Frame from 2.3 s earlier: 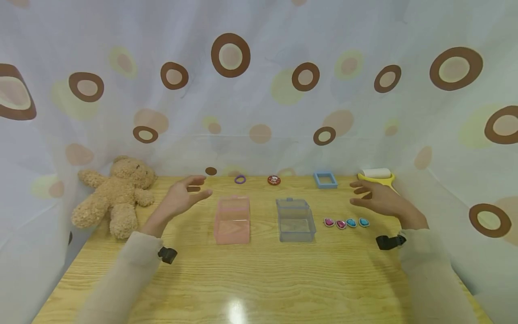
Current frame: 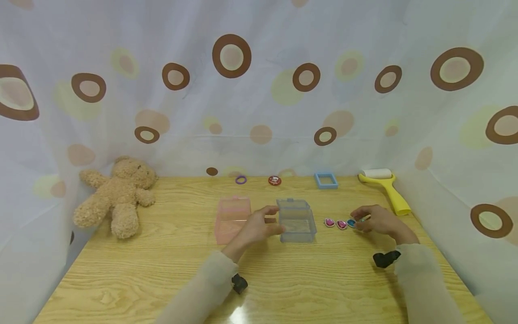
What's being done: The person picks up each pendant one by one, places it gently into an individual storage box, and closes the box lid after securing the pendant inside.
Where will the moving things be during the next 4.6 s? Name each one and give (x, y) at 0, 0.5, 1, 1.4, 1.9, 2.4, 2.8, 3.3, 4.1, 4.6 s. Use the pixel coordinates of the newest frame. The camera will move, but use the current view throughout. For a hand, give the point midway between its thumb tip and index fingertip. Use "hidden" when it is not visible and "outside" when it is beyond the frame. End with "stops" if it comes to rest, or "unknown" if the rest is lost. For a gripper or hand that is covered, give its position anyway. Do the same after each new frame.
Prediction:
blue gem pendant: (351, 223) (351, 223) (351, 222) (354, 220) (347, 213) (333, 210) (320, 211) (309, 211) (299, 220) (298, 225)
right hand: (354, 218) (353, 222) (352, 222) (354, 219) (348, 212) (335, 209) (323, 211) (312, 211) (303, 220) (302, 223)

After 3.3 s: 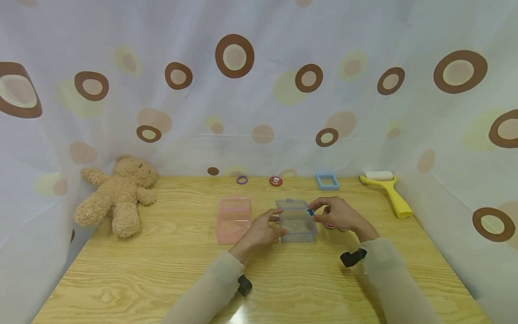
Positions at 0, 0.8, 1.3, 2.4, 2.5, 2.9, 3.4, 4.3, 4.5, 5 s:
blue gem pendant: (310, 212) (300, 221) (299, 226) (299, 230) stops
right hand: (313, 212) (304, 221) (303, 224) (303, 223) (304, 222) (310, 214) (324, 208) (356, 209) (361, 213) (366, 220)

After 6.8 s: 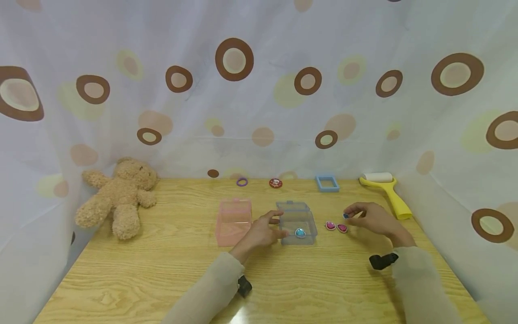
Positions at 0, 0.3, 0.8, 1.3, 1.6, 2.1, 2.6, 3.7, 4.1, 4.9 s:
blue gem pendant: (347, 215) (337, 213) (320, 210) (306, 213) (301, 219) (300, 226) (298, 228) (291, 228) stops
left hand: (291, 219) (291, 219) (290, 219) (291, 219) (290, 219) (290, 219) (290, 219) (287, 218) (275, 216) (249, 212)
right hand: (347, 215) (339, 212) (322, 210) (309, 213) (304, 218) (303, 224) (302, 226) (309, 213) (316, 208) (331, 207)

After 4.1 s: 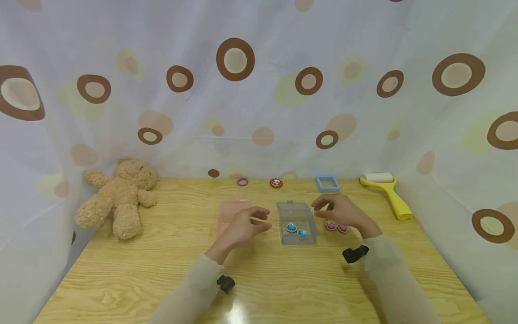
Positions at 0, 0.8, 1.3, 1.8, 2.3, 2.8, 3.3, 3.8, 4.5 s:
left hand: (276, 216) (249, 212) (233, 210) (227, 213) (229, 220) stops
right hand: (317, 208) (331, 208) (338, 210) (343, 216) (343, 224) stops

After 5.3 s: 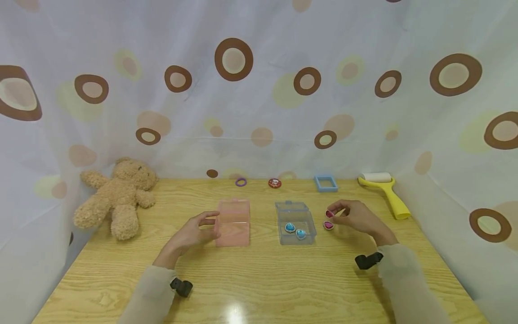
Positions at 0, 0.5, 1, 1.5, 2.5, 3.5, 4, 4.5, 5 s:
pink gem pendant: (330, 214) (312, 208) (290, 212) (271, 215) (241, 225) (237, 231) (236, 233) stops
right hand: (332, 213) (315, 210) (294, 212) (275, 214) (246, 224) (243, 230) (243, 230) (245, 224) (258, 213)

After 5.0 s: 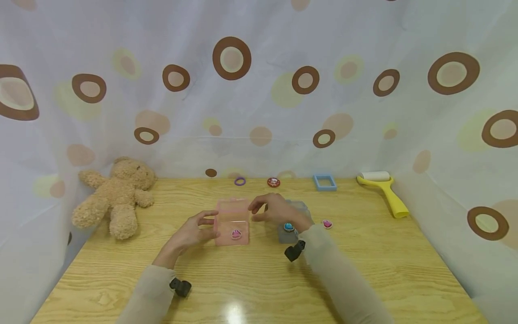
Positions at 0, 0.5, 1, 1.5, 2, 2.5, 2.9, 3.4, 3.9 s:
pink gem pendant: (327, 224) (327, 224) (327, 224) (327, 224) (326, 223) (326, 223) (327, 220) (321, 210) (305, 206)
right hand: (257, 212) (282, 203) (306, 200) (324, 210) (327, 221) (327, 221) (327, 217) (321, 209) (307, 205)

